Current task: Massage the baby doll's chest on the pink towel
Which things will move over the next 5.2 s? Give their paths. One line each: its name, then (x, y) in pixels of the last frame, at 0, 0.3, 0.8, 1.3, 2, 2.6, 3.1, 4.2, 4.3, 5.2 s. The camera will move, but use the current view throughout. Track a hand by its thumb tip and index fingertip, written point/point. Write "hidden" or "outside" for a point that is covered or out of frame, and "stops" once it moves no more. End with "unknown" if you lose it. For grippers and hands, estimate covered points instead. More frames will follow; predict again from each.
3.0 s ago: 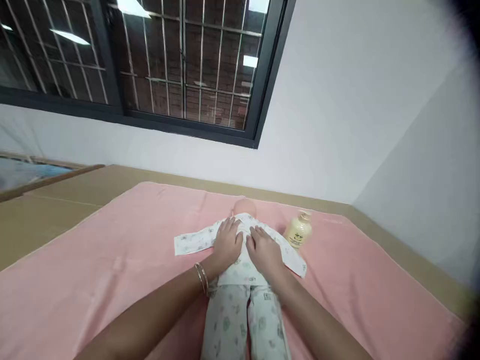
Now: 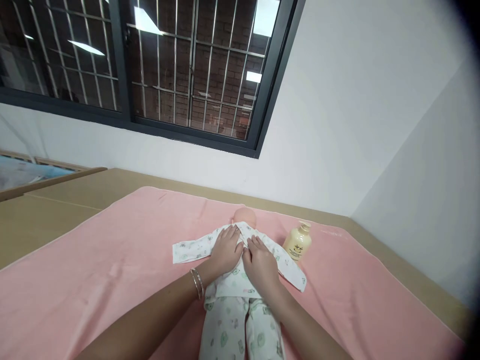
baby doll in white patterned pajamas: (241, 281) (242, 281) (243, 281) (241, 282) (243, 282) (243, 283) (243, 283) (241, 265) (240, 265) (243, 280)
right hand: (248, 249)/(247, 239) (249, 244)/(249, 231) (250, 242)/(250, 230) (245, 250)/(249, 234) (248, 245)/(251, 232) (248, 244)/(250, 231) (248, 248)/(244, 233) (248, 241)/(246, 230) (247, 245)/(245, 235) (246, 251)/(244, 238)

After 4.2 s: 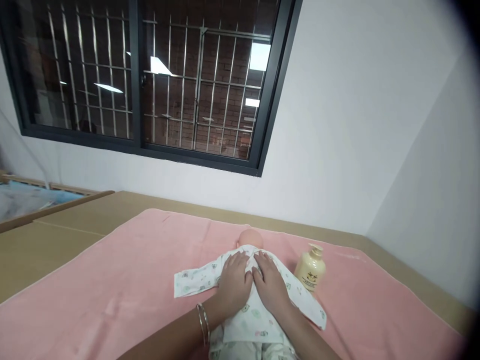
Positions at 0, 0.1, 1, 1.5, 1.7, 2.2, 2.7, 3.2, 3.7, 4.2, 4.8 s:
baby doll in white patterned pajamas: (251, 299) (250, 299) (254, 318) (254, 319) (255, 320) (254, 319) (254, 320) (255, 321) (255, 323) (255, 322) (255, 315)
right hand: (257, 269)/(254, 255) (256, 274)/(254, 261) (256, 282)/(253, 265) (260, 267)/(260, 252) (260, 268)/(259, 253) (260, 269)/(259, 256) (261, 273)/(257, 260) (260, 275)/(256, 262) (258, 270)/(261, 253) (257, 275)/(256, 254) (262, 270)/(258, 251)

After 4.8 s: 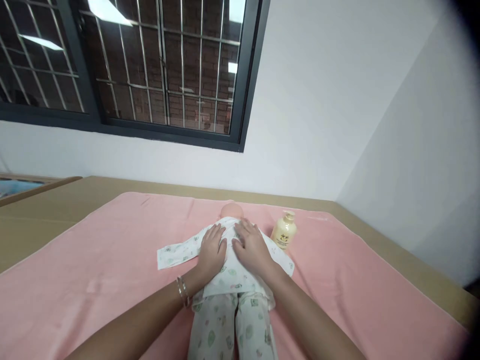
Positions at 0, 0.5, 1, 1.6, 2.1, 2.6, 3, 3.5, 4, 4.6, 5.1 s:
left hand: (224, 241)/(226, 230) (261, 203)/(274, 210) (246, 214)/(254, 208) (227, 217)/(244, 208) (223, 219)/(228, 219) (230, 233)/(232, 225) (231, 240)/(232, 230) (226, 237)/(227, 227) stops
right hand: (237, 240)/(234, 224) (286, 219)/(283, 214) (230, 243)/(237, 216) (206, 274)/(205, 234) (215, 255)/(211, 235) (235, 240)/(238, 229) (235, 237)/(237, 226) (232, 241)/(234, 234) (236, 237)/(237, 225) (235, 238)/(237, 226) (234, 241)/(236, 230)

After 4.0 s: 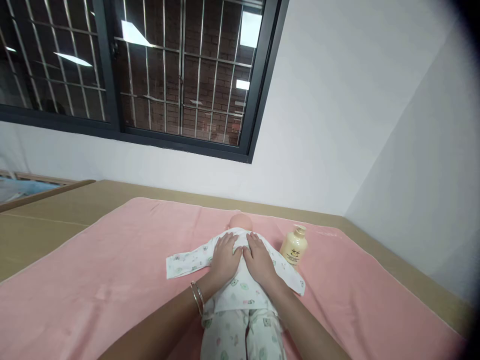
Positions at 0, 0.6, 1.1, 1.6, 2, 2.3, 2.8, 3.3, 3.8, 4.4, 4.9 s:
left hand: (239, 247)/(241, 237) (238, 247)/(238, 236) (238, 248)/(239, 236) (236, 248)/(241, 246) (236, 249)/(237, 236) (237, 249)/(241, 241) stops

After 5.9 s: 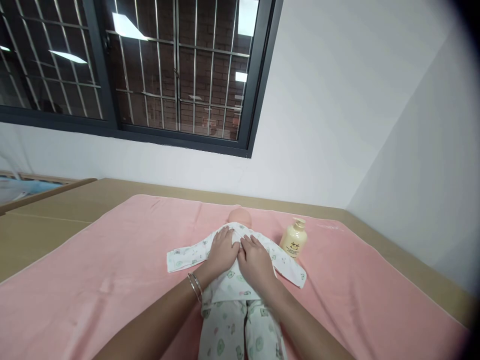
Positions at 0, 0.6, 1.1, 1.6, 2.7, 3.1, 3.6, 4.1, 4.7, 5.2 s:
left hand: (234, 241)/(234, 230) (237, 244)/(240, 234) (236, 243)/(237, 232) (235, 243)/(238, 234) (236, 243)/(239, 241) (235, 242)/(237, 233) (234, 243)/(236, 235) (234, 243)/(235, 232) (235, 242)/(235, 231) (232, 239)/(232, 229)
right hand: (243, 247)/(240, 238) (246, 241)/(247, 230) (247, 241)/(246, 237) (246, 241)/(249, 230) (245, 241)/(246, 229) (243, 248)/(243, 238) (245, 243)/(243, 233) (246, 245)/(242, 235) (245, 245)/(248, 228) (243, 247)/(242, 232)

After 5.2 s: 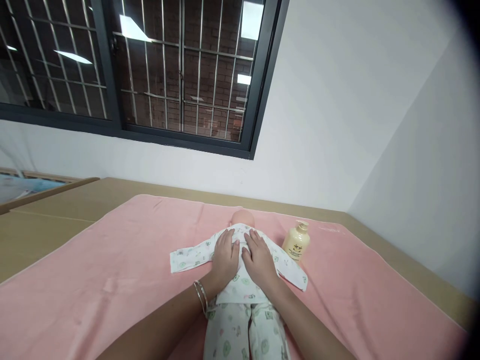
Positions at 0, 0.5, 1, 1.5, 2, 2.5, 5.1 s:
baby doll in white patterned pajamas: (242, 284) (243, 284) (243, 276) (240, 254) (246, 256) (238, 258) (238, 258)
left hand: (235, 240)/(236, 230) (236, 241)/(237, 233) (234, 243)/(236, 234) (233, 244)/(234, 235) (253, 221)/(259, 218) (275, 206)/(289, 213) (251, 226)/(271, 225)
right hand: (246, 248)/(245, 233) (247, 248)/(245, 234) (245, 247)/(244, 234) (243, 248)/(242, 234) (267, 233)/(268, 217) (293, 229)/(293, 215) (236, 276)/(241, 247)

